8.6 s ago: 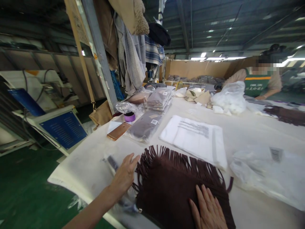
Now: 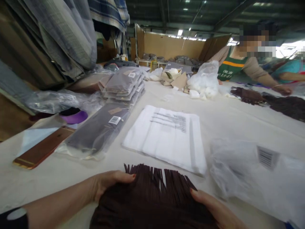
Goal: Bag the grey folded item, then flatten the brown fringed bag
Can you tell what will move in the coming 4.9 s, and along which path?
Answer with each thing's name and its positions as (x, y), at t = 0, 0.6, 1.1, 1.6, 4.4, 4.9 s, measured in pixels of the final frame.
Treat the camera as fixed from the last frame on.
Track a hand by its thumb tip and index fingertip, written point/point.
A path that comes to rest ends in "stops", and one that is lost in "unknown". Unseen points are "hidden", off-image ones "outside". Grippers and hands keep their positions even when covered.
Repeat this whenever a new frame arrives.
brown fringed bag: (155, 202) (156, 225) outside (155, 190) (151, 169) (151, 169)
left hand: (136, 181)/(142, 195) outside/(172, 220) outside outside unknown

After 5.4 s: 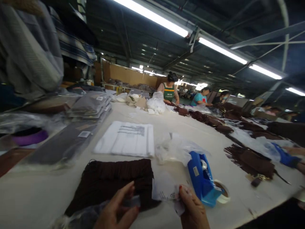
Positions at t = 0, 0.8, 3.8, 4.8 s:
small clear plastic pouch: (166, 188) (127, 178) (130, 181) (128, 179)
left hand: (134, 202)/(132, 184) (105, 176)/(112, 164) (111, 192)/(119, 174) (122, 150)/(121, 148)
right hand: (180, 188)/(177, 188) (136, 176)/(138, 167) unknown

